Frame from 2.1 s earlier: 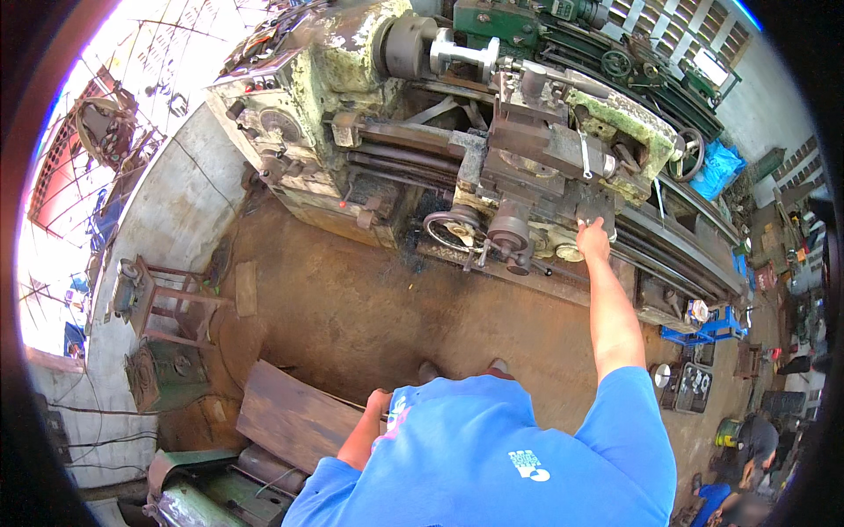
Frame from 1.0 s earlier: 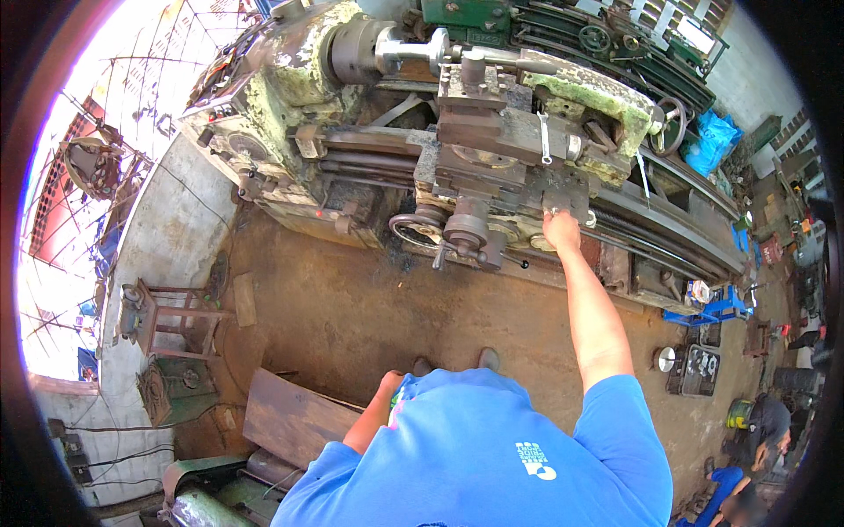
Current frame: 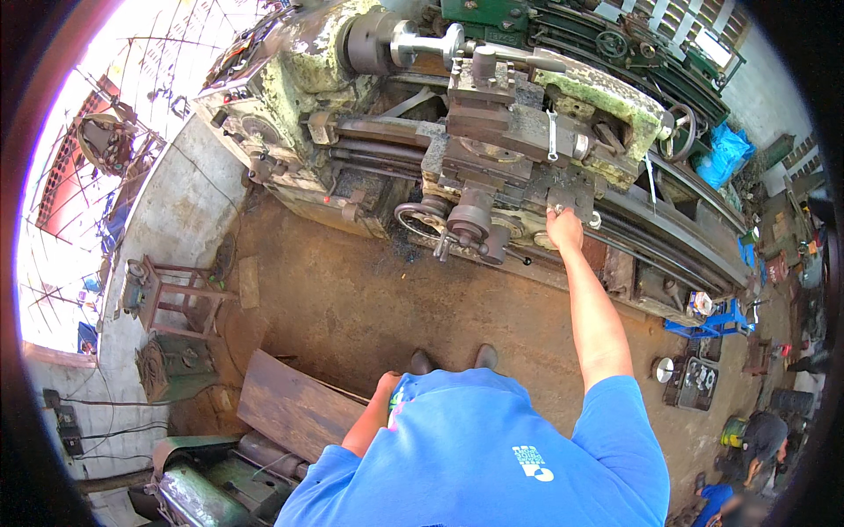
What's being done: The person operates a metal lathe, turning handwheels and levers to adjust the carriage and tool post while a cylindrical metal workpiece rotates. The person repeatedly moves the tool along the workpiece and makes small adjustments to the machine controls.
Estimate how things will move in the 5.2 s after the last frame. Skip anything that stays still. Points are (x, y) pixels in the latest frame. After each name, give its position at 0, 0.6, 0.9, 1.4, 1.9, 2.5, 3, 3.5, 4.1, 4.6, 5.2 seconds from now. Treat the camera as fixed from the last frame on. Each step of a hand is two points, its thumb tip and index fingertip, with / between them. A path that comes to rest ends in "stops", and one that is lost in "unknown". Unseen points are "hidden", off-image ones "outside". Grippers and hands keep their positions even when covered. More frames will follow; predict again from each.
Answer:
left hand: (407, 376)/(400, 376) (406, 378)/(399, 379) (407, 378)/(399, 378) (409, 377)/(402, 379) (409, 377)/(402, 378) (406, 376)/(398, 376) (405, 375)/(397, 375) (393, 371)/(386, 371) (378, 356)/(376, 362) (402, 324)/(397, 328) (411, 302)/(407, 308)
right hand: (550, 210)/(565, 216) (550, 210)/(565, 216) (550, 210)/(565, 215) (552, 209)/(567, 215) (552, 210)/(566, 215) (552, 210)/(566, 216) (552, 210)/(565, 217) (556, 211)/(568, 217) (557, 216)/(570, 222) (553, 222)/(564, 229) (542, 261)/(548, 264)

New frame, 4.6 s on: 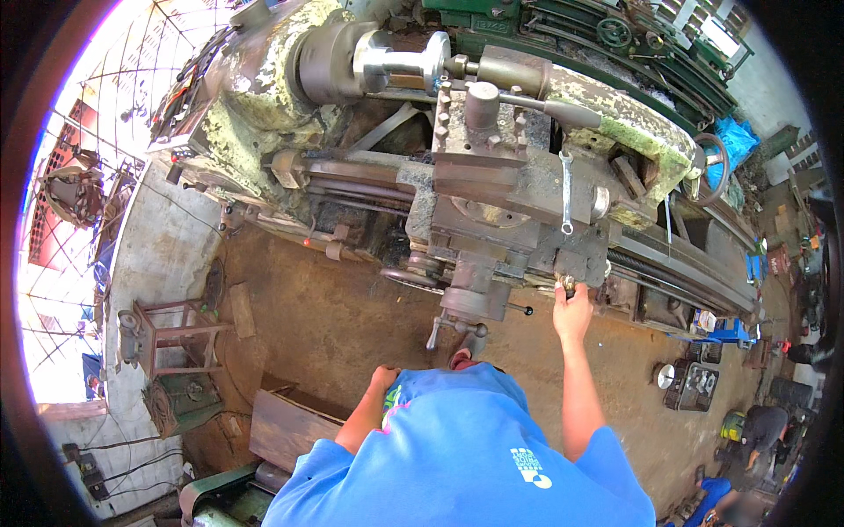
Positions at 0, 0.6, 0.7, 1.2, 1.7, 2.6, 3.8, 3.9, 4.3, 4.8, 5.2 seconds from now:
left hand: (401, 369)/(395, 371) (408, 348)/(404, 353) (408, 348)/(404, 352) (382, 286)/(379, 290) (404, 265)/(393, 276) (402, 269)/(389, 276) (397, 269)/(387, 276) (396, 268)/(386, 276) (396, 268)/(387, 276) (395, 269)/(394, 278) (395, 269)/(397, 279)
right hand: (560, 286)/(571, 291) (545, 321)/(551, 322) (547, 324)/(551, 327) (535, 318)/(536, 318) (531, 308)/(525, 311) (549, 311)/(538, 314) (562, 282)/(565, 282) stops

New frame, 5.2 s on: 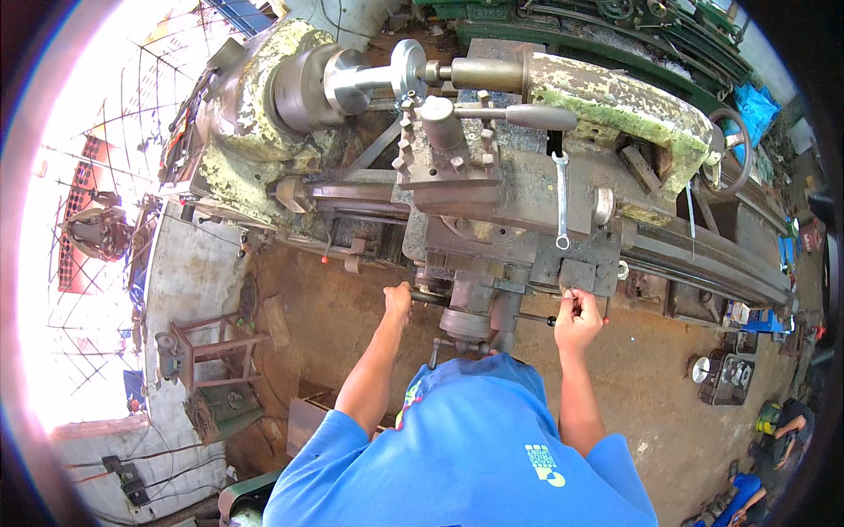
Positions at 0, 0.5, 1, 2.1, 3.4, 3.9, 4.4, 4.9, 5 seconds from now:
large spoked carriage handwheel: (427, 298) (426, 298) (427, 298) (432, 297) (450, 306) (450, 304) stops
right hand: (570, 293)/(573, 294) (569, 294)/(572, 295) (569, 294)/(572, 295) (571, 294)/(574, 294) (453, 324)/(513, 302) (454, 324)/(516, 299) (475, 329)/(508, 298) (484, 330)/(504, 301) (487, 328)/(504, 302)

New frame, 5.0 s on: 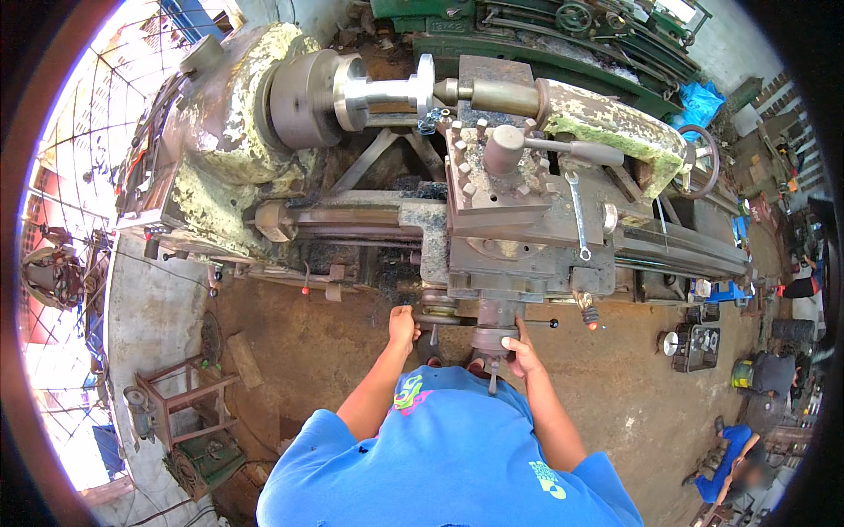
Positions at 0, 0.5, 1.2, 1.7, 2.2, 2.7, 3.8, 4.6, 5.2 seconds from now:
lever with black ball knob: (542, 323) (537, 322) (525, 323) (535, 322) stops
right hand: (507, 340)/(510, 313) (549, 317)/(542, 324) (537, 314)/(531, 323) (594, 307)/(591, 311) (584, 285)/(590, 284) (586, 279)/(591, 282) stops

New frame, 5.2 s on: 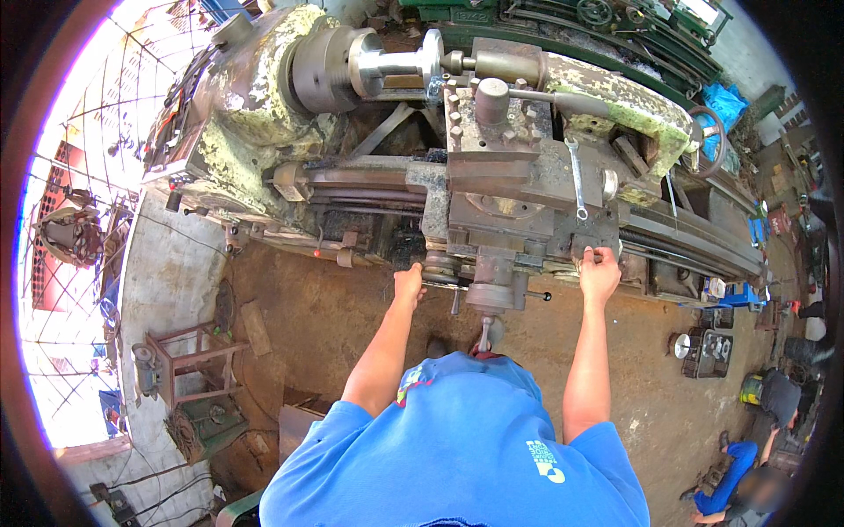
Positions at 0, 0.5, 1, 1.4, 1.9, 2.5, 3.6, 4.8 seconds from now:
left hand: (422, 264)/(415, 275) (453, 277)/(401, 271) (451, 278)/(399, 271) unknown

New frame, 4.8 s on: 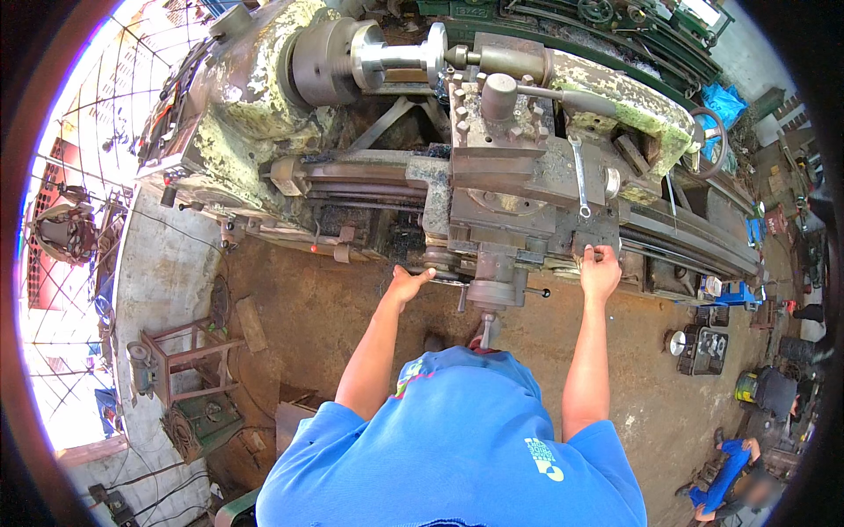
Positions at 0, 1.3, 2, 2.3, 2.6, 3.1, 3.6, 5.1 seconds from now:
right hand: (590, 246)/(595, 251) (591, 245)/(595, 250) (590, 246)/(595, 250) (590, 246)/(595, 249) (591, 245)/(595, 250) (590, 246)/(595, 249) (590, 246)/(595, 249) (546, 290)/(542, 293)

